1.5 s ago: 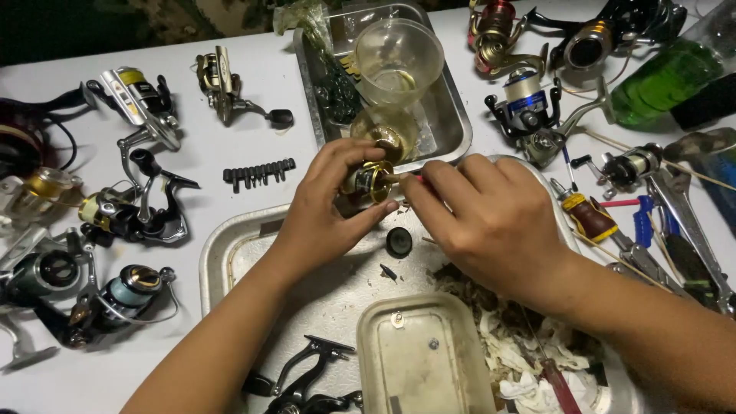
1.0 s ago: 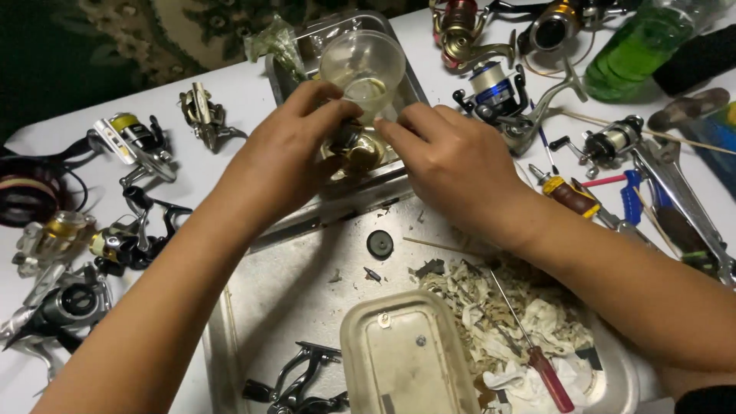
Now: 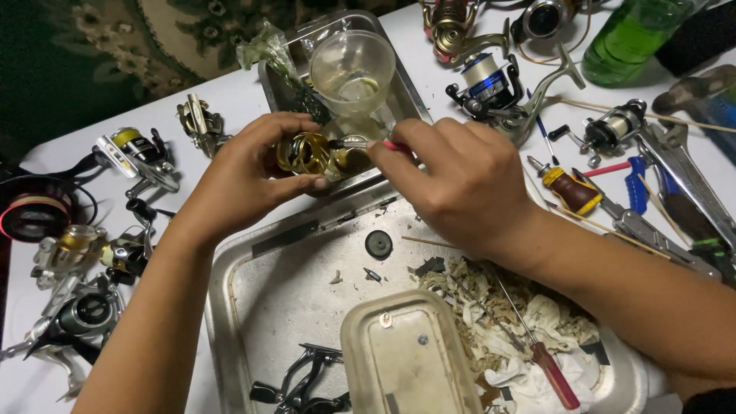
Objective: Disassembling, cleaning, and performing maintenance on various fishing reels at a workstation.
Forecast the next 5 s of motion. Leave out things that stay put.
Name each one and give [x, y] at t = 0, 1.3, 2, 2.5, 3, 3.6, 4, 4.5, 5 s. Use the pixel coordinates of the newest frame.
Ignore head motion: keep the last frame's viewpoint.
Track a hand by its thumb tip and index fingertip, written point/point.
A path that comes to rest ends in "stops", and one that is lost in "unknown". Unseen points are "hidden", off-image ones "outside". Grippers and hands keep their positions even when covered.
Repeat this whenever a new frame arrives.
gold reel spool: [304, 154] [315, 159] [321, 164] [324, 166] [321, 165] [302, 159] [314, 144] [327, 146] [317, 151]
red-handled paintbrush: [389, 145] [375, 165] [389, 172] hidden hidden [412, 144] [408, 146] stops
left hand: [326, 188]/[321, 129] [331, 193]/[333, 137] [336, 198]/[341, 139] [339, 201]/[344, 143] [337, 200]/[343, 142] [314, 189]/[320, 136] [304, 158]/[323, 123] [328, 171]/[338, 120] [322, 169]/[323, 125]
right hand: [374, 146]/[376, 140] [373, 155]/[370, 156] [350, 169]/[361, 169] [365, 168]/[373, 177] [355, 174]/[359, 168] [432, 158]/[400, 132] [414, 172]/[388, 146] [460, 179]/[421, 153] [541, 321]/[541, 297]

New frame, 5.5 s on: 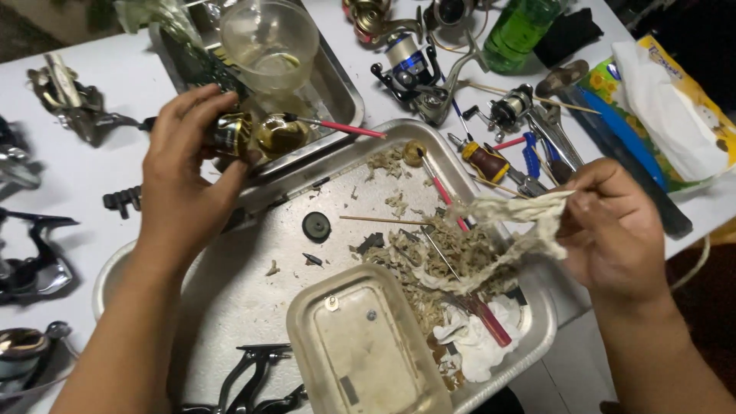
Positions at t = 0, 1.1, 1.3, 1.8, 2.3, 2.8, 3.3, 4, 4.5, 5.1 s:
gold reel spool: [230, 135] [292, 168] [297, 173] [295, 173] [293, 171] [293, 174] [300, 178] stops
stained scrap of tissue: [523, 221] hidden hidden hidden [314, 166] [316, 159] hidden hidden hidden hidden
left hand: [246, 157]/[235, 97] [313, 196]/[300, 132] [318, 200]/[312, 136] [309, 198]/[310, 138] [312, 204]/[303, 141] [315, 202]/[306, 138] [325, 206]/[315, 143] stops
right hand: [575, 198]/[572, 197] [315, 161]/[310, 154] [305, 160]/[301, 170] [325, 190]/[314, 187] [328, 177]/[316, 174] [324, 177]/[309, 173] [321, 178]/[318, 170] [319, 179]/[314, 171] [323, 181]/[315, 166] [308, 194]/[314, 170]

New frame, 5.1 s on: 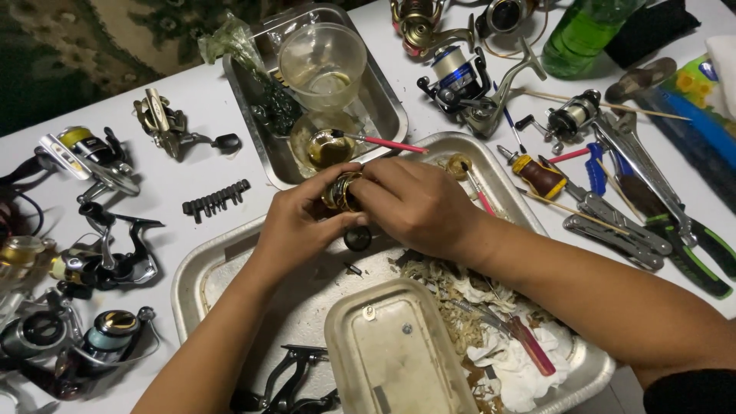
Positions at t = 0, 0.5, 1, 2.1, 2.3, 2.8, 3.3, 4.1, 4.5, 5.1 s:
gold reel spool: [342, 192] [342, 194] [338, 192] [342, 190] [342, 190] [348, 174] [351, 174] [340, 181] [343, 179] [340, 188]
stained scrap of tissue: hidden hidden hidden [391, 200] [388, 201] [383, 205] [377, 209] hidden hidden hidden
left hand: [365, 218]/[353, 160] [366, 219]/[354, 165] [361, 219]/[347, 165] [359, 207]/[347, 162] [360, 208]/[346, 163] [372, 218]/[336, 137] [350, 199]/[350, 154] [357, 207]/[344, 163] [356, 208]/[336, 146] [359, 214]/[342, 161]
right hand: [344, 208]/[352, 185] [351, 199]/[359, 188] [357, 203]/[358, 193] [357, 190]/[359, 186] [350, 182]/[355, 182] [370, 178]/[366, 173] [357, 186]/[340, 162] [360, 179]/[366, 174] [363, 178]/[364, 179] [348, 186]/[357, 186]

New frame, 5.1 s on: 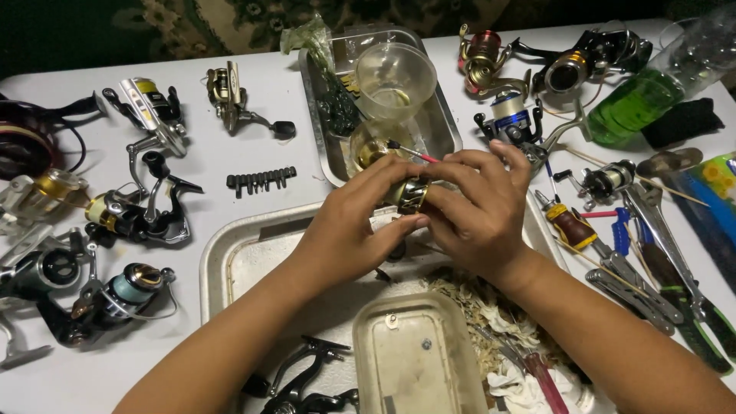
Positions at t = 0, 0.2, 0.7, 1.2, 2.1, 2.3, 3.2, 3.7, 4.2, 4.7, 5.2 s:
stained scrap of tissue: hidden hidden hidden [462, 215] [440, 174] [471, 210] hidden hidden hidden hidden hidden
left hand: [422, 222]/[421, 169] [424, 216]/[420, 166] [424, 213]/[414, 166] [424, 205]/[420, 158] [411, 212]/[406, 158] [412, 218]/[406, 163] [421, 227]/[414, 179] [411, 213]/[414, 188] [413, 205]/[412, 194] [410, 208]/[408, 191] [407, 215]/[397, 195]
right hand: [412, 194]/[421, 196] [419, 188]/[425, 195] [415, 190]/[427, 193] [426, 188]/[428, 187] [444, 181]/[440, 165] [430, 197]/[426, 190] [427, 192]/[428, 193] [422, 204]/[419, 203] stops

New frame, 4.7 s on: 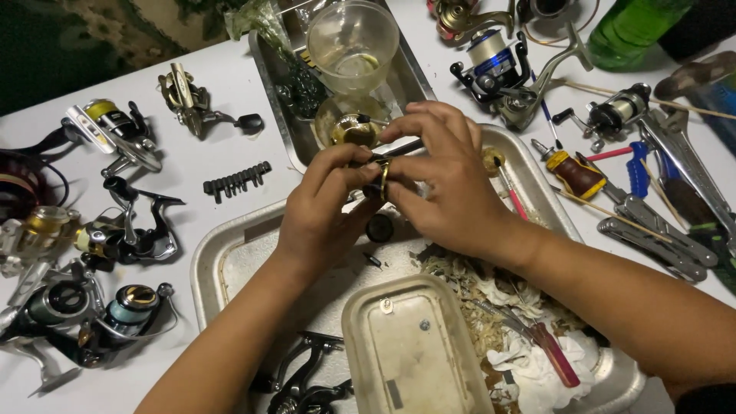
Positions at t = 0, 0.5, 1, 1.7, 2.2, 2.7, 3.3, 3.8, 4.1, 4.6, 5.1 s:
gold reel spool: [375, 179] [372, 180] [370, 182] [370, 169] [389, 207] [408, 233] [408, 230] [400, 231] [401, 234] [390, 217] [379, 199]
red-handled paintbrush: [515, 200] [515, 200] [515, 200] [515, 200] [515, 200] [515, 200] [515, 200] [515, 200] [515, 200] [515, 200] [524, 226]
stained scrap of tissue: hidden hidden hidden [406, 163] [435, 149] [446, 145] [450, 127] [488, 205] [507, 244] [493, 239] [509, 243]
left hand: [380, 188]/[368, 172] [377, 196]/[357, 179] [383, 207]/[369, 172] [384, 200]/[363, 147] [386, 244]/[391, 185] [405, 261]/[412, 220] [405, 257]/[412, 218] [394, 260]/[408, 217] [394, 261]/[409, 218] [387, 242]/[410, 199] [374, 222]/[385, 169]
right hand: [383, 186]/[385, 184] [380, 183]/[380, 182] [392, 160]/[388, 172] [406, 151]/[395, 149] [443, 134]/[437, 125] [452, 121]/[446, 115] [457, 113]/[433, 102] [567, 158]/[560, 197] [527, 229]/[503, 217] [519, 248]/[499, 229] [524, 207]/[520, 203]

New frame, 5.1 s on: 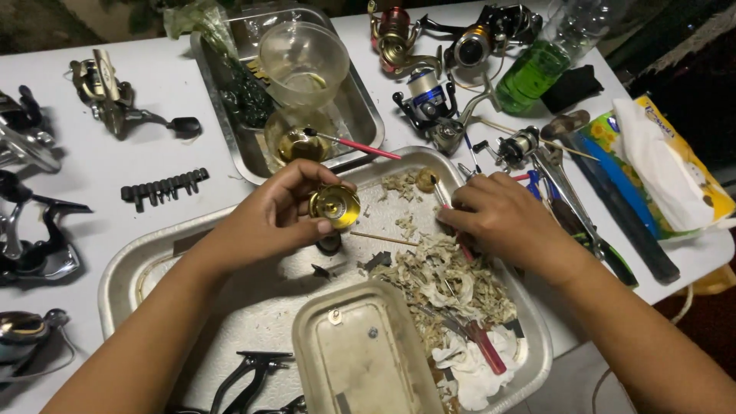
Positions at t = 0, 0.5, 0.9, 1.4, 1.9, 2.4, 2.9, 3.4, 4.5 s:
gold reel spool: [333, 207] [346, 210] [357, 219] stops
red-handled paintbrush: [458, 236] [465, 197] [451, 204] [383, 214] [375, 216] [379, 217] [380, 211] [392, 210] [469, 147]
left hand: [328, 230]/[339, 179] [342, 231]/[352, 192] [354, 239]/[362, 201] stops
right hand: [454, 221]/[452, 217] [472, 189]/[476, 182] [445, 225]/[456, 215] [394, 226]/[401, 218] [389, 230]/[395, 219] [392, 231]/[399, 223] [393, 226]/[400, 218] [391, 225]/[396, 218] [455, 168]/[452, 161]

